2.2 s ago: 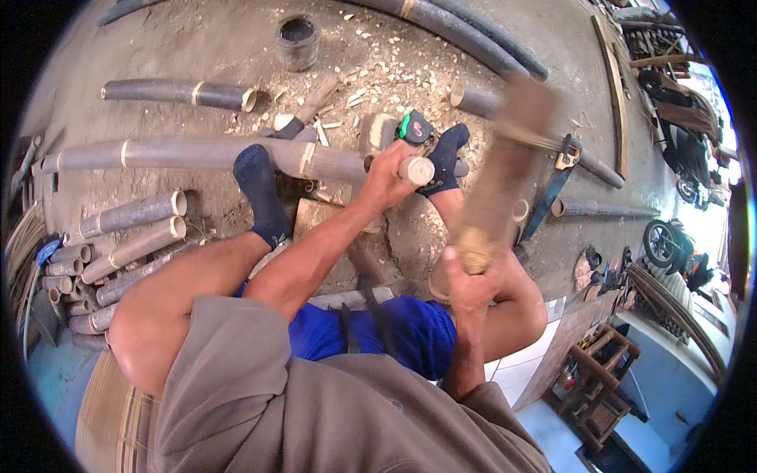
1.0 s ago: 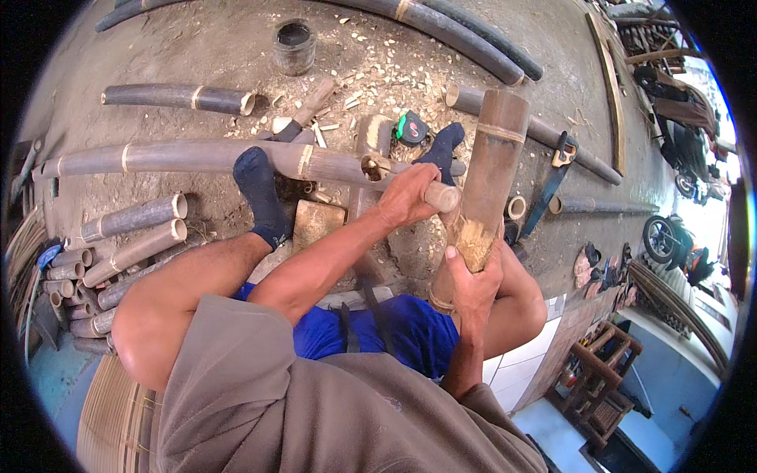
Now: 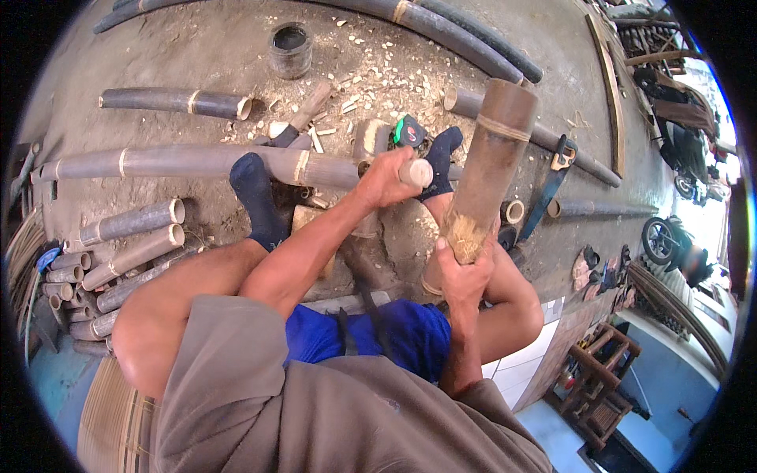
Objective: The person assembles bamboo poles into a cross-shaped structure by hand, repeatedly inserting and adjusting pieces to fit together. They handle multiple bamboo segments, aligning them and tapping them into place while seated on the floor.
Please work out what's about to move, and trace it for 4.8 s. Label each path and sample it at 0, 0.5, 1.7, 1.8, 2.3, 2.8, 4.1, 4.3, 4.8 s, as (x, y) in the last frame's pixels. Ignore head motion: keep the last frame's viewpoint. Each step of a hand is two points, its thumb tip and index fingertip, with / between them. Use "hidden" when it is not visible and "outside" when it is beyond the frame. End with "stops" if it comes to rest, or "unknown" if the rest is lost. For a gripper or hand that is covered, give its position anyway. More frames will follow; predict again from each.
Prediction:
long gray-brown bamboo pole with a hole: (216, 161) (216, 161) (216, 161) (216, 161) (216, 161) (216, 161) (216, 161) (216, 161) (193, 170)
short dark bamboo pole: (175, 101) (175, 101) (175, 101) (175, 101) (155, 105) (130, 99) (568, 339) (576, 356) (610, 290)
thick brown bamboo mallet: (487, 177) (502, 177) (499, 139) (497, 148) (462, 163) (469, 155) stops
wooden-handled chisel: (405, 171) (413, 186) (349, 76) (339, 91) (314, 148) hidden hidden hidden hidden
left hand: (419, 189)/(410, 169) (432, 202)/(420, 180) (369, 81)/(351, 75) (351, 101)/(332, 93) (228, 101)/(187, 117) (194, 73)/(201, 82) (452, 224)/(445, 168) (334, 170)/(326, 133) (299, 181)/(308, 147)
right hand: (434, 240)/(480, 209) (453, 243)/(494, 214) (495, 188)/(530, 158) (494, 193)/(525, 165) (465, 203)/(494, 174) (452, 192)/(479, 167) (565, 293)/(558, 230) (608, 326)/(616, 244) (561, 231)/(572, 176)

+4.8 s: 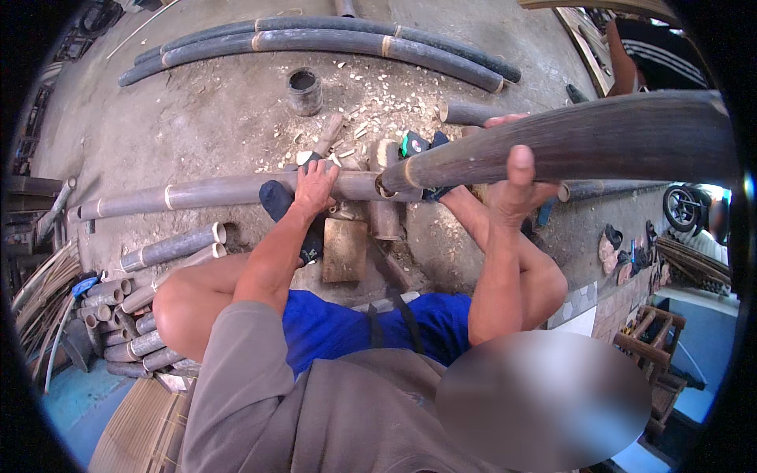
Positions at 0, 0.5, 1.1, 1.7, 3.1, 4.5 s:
long gray-brown bamboo pole with a hole: (237, 189) (243, 190) (238, 189) (227, 193) (73, 118) (121, 138)
short dark bamboo pole: (544, 144) (447, 95) (628, 125) (442, 250) (388, 172) (401, 125)
right hand: (516, 146)/(525, 118) (386, 145)/(417, 104) (524, 120)/(541, 91) (472, 268)/(437, 255) (395, 266)/(419, 207) (405, 187)/(430, 154)

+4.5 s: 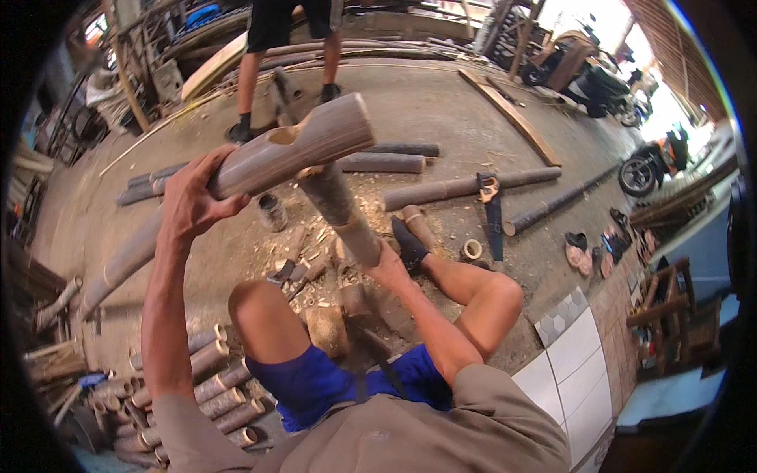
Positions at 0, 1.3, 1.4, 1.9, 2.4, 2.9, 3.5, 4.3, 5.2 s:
long gray-brown bamboo pole with a hole: (154, 231) (155, 241) (171, 227) (164, 241) (188, 255) (202, 254) (188, 257) (206, 264) (228, 276)
short dark bamboo pole: (345, 221) (311, 229) (311, 229) (311, 229) (311, 229) (342, 238) (337, 231) (355, 234) (372, 241)
left hand: (242, 201)/(230, 150) (255, 208)/(238, 156) (271, 201)/(251, 150) (273, 217)/(257, 166) (302, 239)/(284, 197) (317, 241)/(302, 199) (307, 244)/(291, 198) (327, 257)/(307, 220) (340, 272)/(325, 236)
right hand: (360, 268)/(374, 238) (331, 72)/(348, 50) (285, 75)/(327, 71) (284, 123)/(336, 123) (350, 144)/(366, 153) (389, 161)/(389, 168) (381, 159)/(379, 168) (394, 182)/(390, 190) (398, 205)/(397, 208)

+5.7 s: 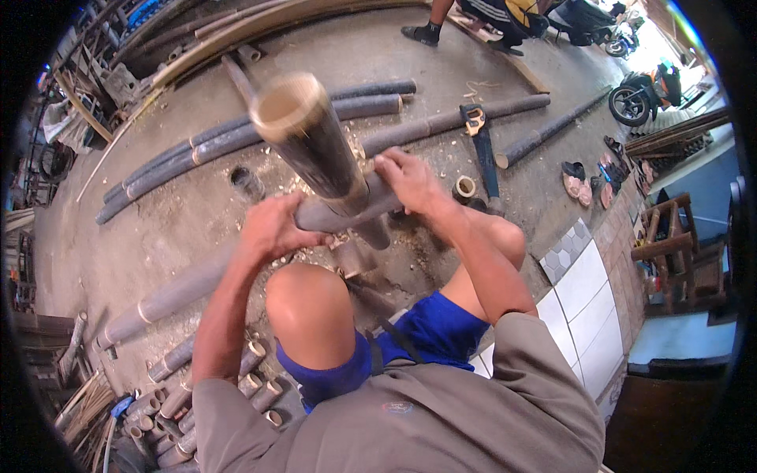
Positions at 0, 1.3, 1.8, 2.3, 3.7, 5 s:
left hand: (328, 244)/(303, 208) (347, 240)/(322, 210) (344, 247)/(317, 221) (343, 250)/(316, 222) (316, 227)/(307, 198) (315, 233)/(305, 198)
right hand: (380, 162)/(379, 165) (394, 172)/(388, 179) (392, 175)/(388, 175) (281, 69)/(245, 77) (361, 257)/(367, 215) (372, 165)/(375, 177)

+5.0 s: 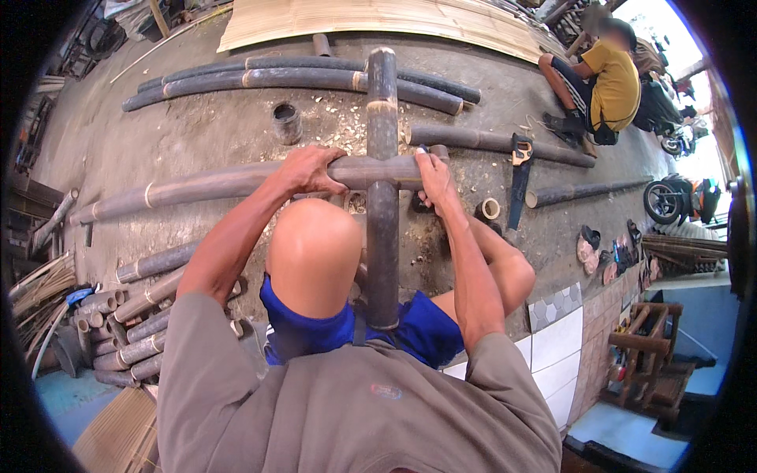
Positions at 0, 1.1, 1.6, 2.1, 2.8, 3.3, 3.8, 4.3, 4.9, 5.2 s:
long gray-brown bamboo pole with a hole: (231, 181) (232, 199) (238, 197) (239, 201) (246, 202) (267, 191) (233, 200) (222, 192) (226, 191) (232, 202)
short dark bamboo pole: (382, 189) (386, 188) (381, 188) (382, 190) (382, 187) (360, 171) (374, 168) (390, 152) (368, 186) (364, 207)
left hand: (341, 193)/(344, 156) (355, 210)/(351, 171) (351, 214)/(358, 171) (357, 222)/(360, 180) (353, 220)/(352, 187) (280, 196)/(265, 164) (273, 212)/(251, 172) (269, 193)/(269, 160) (268, 206)/(273, 175) (273, 216)/(279, 188)
right hand: (421, 152)/(417, 164) (426, 172)/(427, 166) (427, 161)/(424, 172) (429, 172)/(427, 174) (409, 149)/(410, 160) (402, 132)/(397, 147) (398, 128)/(390, 140) (438, 146)/(430, 150) (356, 249)/(368, 225) (353, 262)/(363, 245)

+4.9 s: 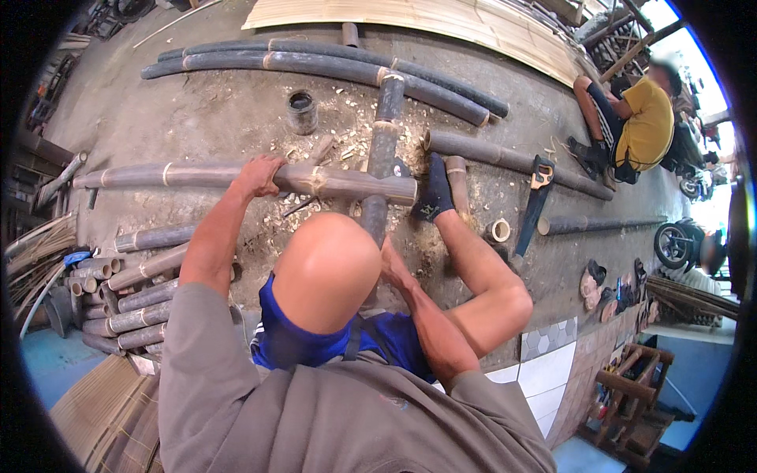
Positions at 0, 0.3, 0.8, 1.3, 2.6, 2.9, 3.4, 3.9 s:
long gray-brown bamboo pole with a hole: (231, 175) (237, 187) (237, 187) (241, 184) (236, 189) stops
short dark bamboo pole: (377, 189) (371, 209) (369, 214) (373, 211) (364, 204) (365, 211) stops
left hand: (272, 196)/(282, 164) (276, 206)/(286, 177) (274, 202)/(281, 177) (288, 210)/(292, 174) (291, 218)/(306, 185) stops
right hand: (355, 254)/(372, 230) (351, 265)/(364, 247) (353, 264)/(365, 247) (355, 260)/(365, 246) (402, 113)/(401, 121) (422, 171)/(423, 175) (356, 258)/(376, 247) (358, 256)/(372, 239)

